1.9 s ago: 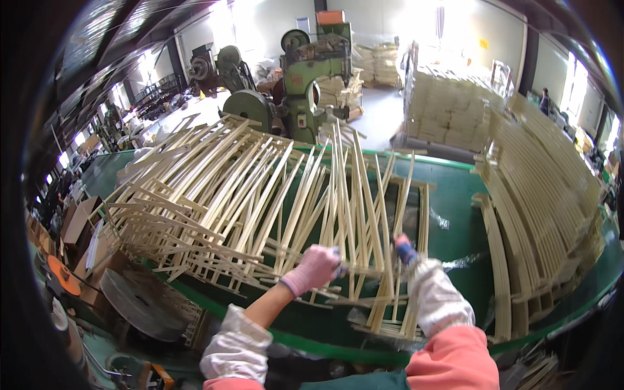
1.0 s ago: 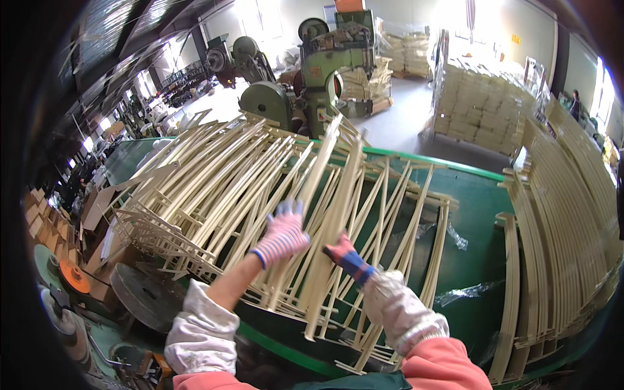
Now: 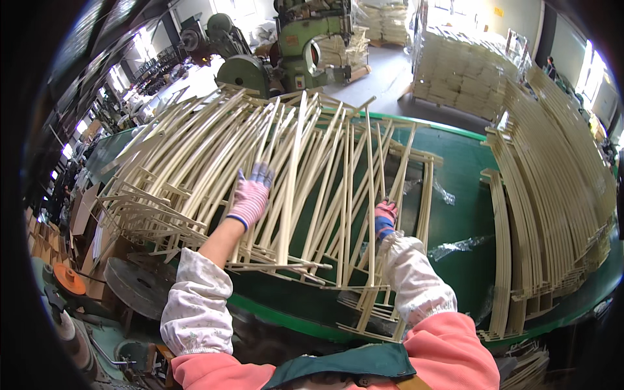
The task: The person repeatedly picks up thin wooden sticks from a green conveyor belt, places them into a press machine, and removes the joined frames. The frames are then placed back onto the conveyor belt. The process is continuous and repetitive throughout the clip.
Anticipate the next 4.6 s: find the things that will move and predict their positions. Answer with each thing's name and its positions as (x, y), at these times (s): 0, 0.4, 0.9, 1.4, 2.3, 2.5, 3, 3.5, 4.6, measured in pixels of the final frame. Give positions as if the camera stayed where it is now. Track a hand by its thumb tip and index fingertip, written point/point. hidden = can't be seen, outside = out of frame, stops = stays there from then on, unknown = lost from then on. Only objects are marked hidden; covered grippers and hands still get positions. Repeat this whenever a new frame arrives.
bunch of pale slatted frames: (278, 177) (274, 172) (258, 170) (243, 159) (247, 160) (241, 158) (247, 160) (238, 163) (254, 166)
pale slatted frame: (366, 200) (366, 202) (402, 200) (347, 164) (343, 192) (333, 189) (296, 189) (295, 190) (292, 181)
left hand: (263, 195)/(271, 168) (258, 184)/(267, 161) (233, 182)/(235, 170) (231, 172)/(232, 154) (236, 172)/(236, 146) (232, 171)/(233, 150) (251, 192)/(242, 188) (219, 203)/(204, 200) (314, 264)/(310, 240)
right hand: (377, 205)/(386, 200) (375, 216)/(380, 214) (425, 214)/(426, 198) (389, 166)/(385, 160) (358, 217)/(376, 206) (335, 222)/(345, 206) (301, 182)/(308, 181) (296, 221)/(324, 204) (361, 221)/(380, 210)

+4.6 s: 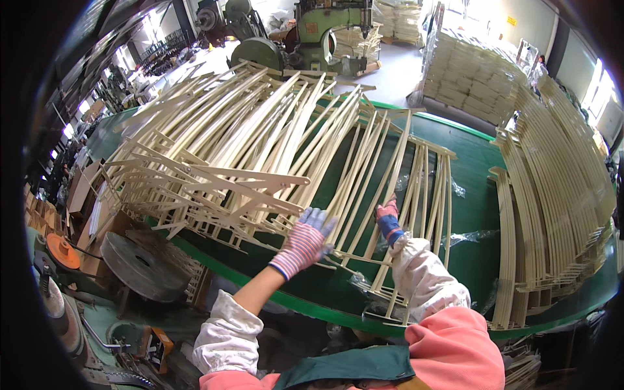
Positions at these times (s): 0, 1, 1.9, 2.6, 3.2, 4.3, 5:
pale two-rod frame: (414, 200) (414, 200) (447, 244) (447, 247) (520, 196) (253, 389) outside
pale two-rod frame: (436, 205) (436, 205) (469, 247) (467, 250) (519, 202) (281, 381) (227, 385)
left hand: (333, 242)/(331, 217) (365, 265)/(376, 248) (361, 292)/(353, 278) (402, 308)/(403, 294) (411, 315)/(408, 294) outside outside
right hand: (376, 206)/(394, 196) (371, 208)/(377, 218) (437, 306)/(439, 295) (429, 326)/(433, 322) (556, 217)/(565, 213) outside/(250, 374) (210, 387)/(209, 386)

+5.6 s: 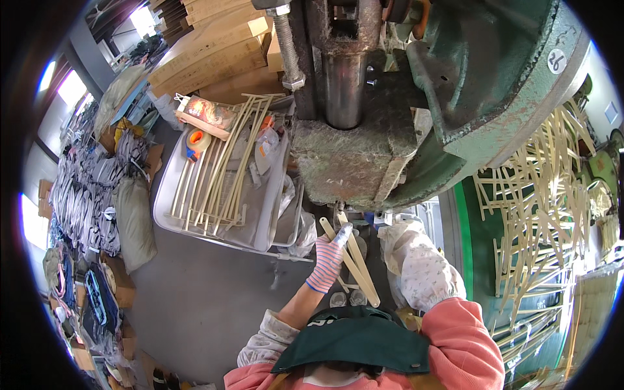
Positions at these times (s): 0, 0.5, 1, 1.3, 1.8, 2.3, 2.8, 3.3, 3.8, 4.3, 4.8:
pale two-rod frame: (347, 261) (347, 263) (330, 270) (297, 272) (230, 315) (255, 348) (314, 291) (322, 261) (315, 257) (317, 241) (317, 236)
pale two-rod frame: (359, 255) (359, 258) (357, 256) (358, 254) (360, 251) (360, 251) (356, 240) (362, 238) (366, 235) stops
left hand: (348, 228)/(349, 230) (349, 228)/(352, 231) (332, 238)/(332, 240) (292, 252)/(291, 251) (125, 320)/(129, 317) (192, 348)/(179, 341) (313, 261)/(320, 274) (341, 225)/(341, 239) (335, 235)/(329, 230) (310, 246)/(313, 256) (309, 242)/(310, 249)
right hand: (387, 228)/(386, 225) (395, 227)/(395, 220) (379, 212)/(377, 198) (348, 212)/(338, 197) (345, 306)/(343, 288) (321, 324)/(321, 322) (352, 261)/(360, 234) (369, 248)/(358, 224) (376, 245)/(366, 229) (380, 242)/(379, 249) (381, 240)/(378, 247)

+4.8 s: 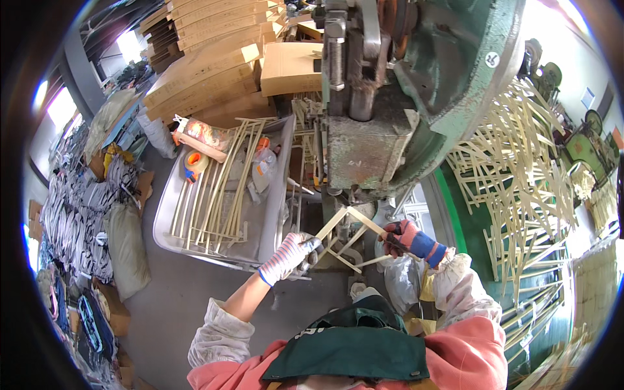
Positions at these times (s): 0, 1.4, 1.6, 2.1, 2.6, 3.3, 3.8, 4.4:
pale two-rod frame: (325, 236) (337, 351) (343, 335) (309, 298) (337, 256) (328, 256) (332, 260) (336, 257)
pale two-rod frame: (371, 232) (344, 312) (353, 295) (382, 261) (373, 243) (369, 248) (372, 246) (377, 246)
left hand: (318, 242)/(319, 249) (324, 338)/(324, 331) (370, 315)/(366, 320) (344, 284)/(340, 289) (352, 219)/(350, 222) (346, 225)/(344, 229) (344, 229)/(344, 232) (338, 227)/(339, 218)
right hand: (383, 234)/(381, 241) (354, 316)/(351, 312) (365, 293)/(363, 290) (393, 258)/(388, 257) (378, 239)/(374, 239) (357, 219)/(358, 217) (390, 230)/(391, 230) (346, 216)/(339, 218)

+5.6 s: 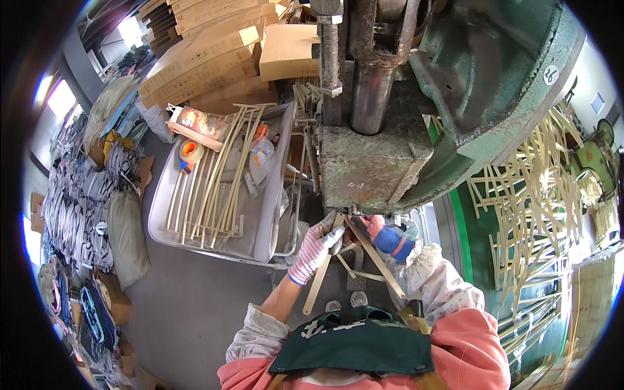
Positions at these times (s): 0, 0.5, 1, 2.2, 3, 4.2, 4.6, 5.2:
pale two-rod frame: (324, 263) (320, 262) (320, 256) (320, 245) (357, 295) (491, 301) (537, 307) (510, 317)
pale two-rod frame: (374, 258) (369, 263) (364, 264) (375, 240) (431, 301) (485, 317) (540, 325) (511, 331)
pair of pale two-rod frames: hidden hidden hidden hidden hidden (550, 344) (555, 334) (560, 322)
left hand: (342, 228)/(347, 218) (342, 228)/(347, 227) (344, 229)/(349, 225) (310, 261)/(314, 272) (348, 326)/(337, 321) outside outside/(503, 389) (514, 303)/(516, 296)
right hand: (355, 211)/(339, 218) (355, 215)/(346, 220) (350, 224)/(347, 223) (390, 245)/(384, 242) (457, 315)/(462, 302) outside (514, 349)/(519, 351) (533, 307)/(531, 306)

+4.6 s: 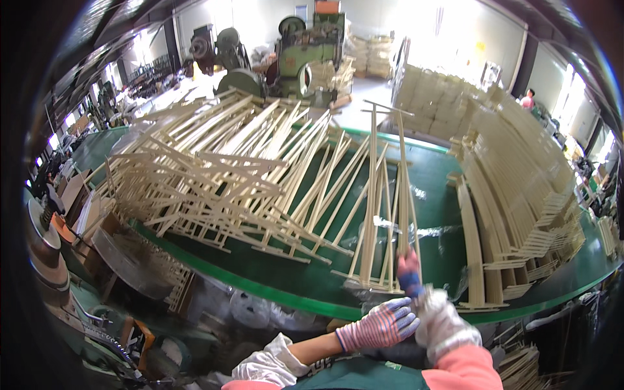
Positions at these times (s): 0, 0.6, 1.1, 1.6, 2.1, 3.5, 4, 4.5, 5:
pale two-rod frame: (375, 200) (372, 232) (372, 232) (372, 232) (372, 232) (372, 232) hidden hidden hidden
pale two-rod frame: (398, 200) (389, 234) (389, 234) (389, 234) (389, 234) (389, 234) hidden hidden hidden
pair of pale two-rod frames: (391, 218) (382, 202) (410, 220) (466, 206) (472, 174) (381, 377) outside outside outside
left hand: (408, 331)/(415, 320) (338, 245)/(332, 239) (337, 247)/(332, 241) (335, 245)/(330, 239) (336, 241)/(330, 238) (321, 382)/(271, 365) (199, 382)/(201, 382) (170, 382)/(173, 379) (173, 386)/(174, 382)
right hand: (398, 254)/(407, 244) (361, 216)/(359, 217) (404, 292)/(402, 286) (497, 238)/(506, 228) (537, 108)/(538, 108) (407, 253)/(385, 218) (226, 388)/(227, 385) (186, 386)/(189, 387) (184, 378)/(186, 382)

